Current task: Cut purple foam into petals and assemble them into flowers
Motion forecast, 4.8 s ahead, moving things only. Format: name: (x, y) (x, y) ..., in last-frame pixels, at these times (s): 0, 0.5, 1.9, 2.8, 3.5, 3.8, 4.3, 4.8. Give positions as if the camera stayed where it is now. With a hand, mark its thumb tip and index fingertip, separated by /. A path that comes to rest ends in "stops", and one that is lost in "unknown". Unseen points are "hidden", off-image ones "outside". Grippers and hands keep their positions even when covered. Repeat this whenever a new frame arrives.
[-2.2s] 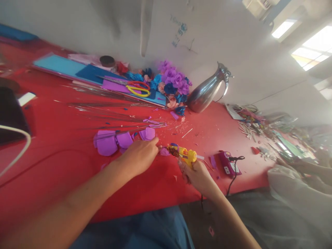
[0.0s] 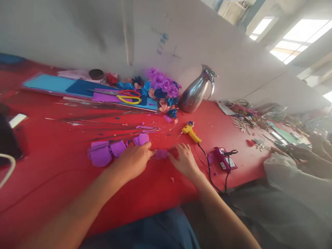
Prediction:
purple foam petal: (161, 154) (153, 129) (152, 138) stops
left hand: (147, 155)/(154, 156) (143, 129)/(149, 126) (152, 140)/(147, 141) (150, 138)/(145, 141) (150, 137)/(148, 141) stops
right hand: (170, 153)/(170, 151) (162, 133)/(162, 133) (155, 134)/(153, 134) (155, 134)/(154, 134) (153, 135)/(153, 137) stops

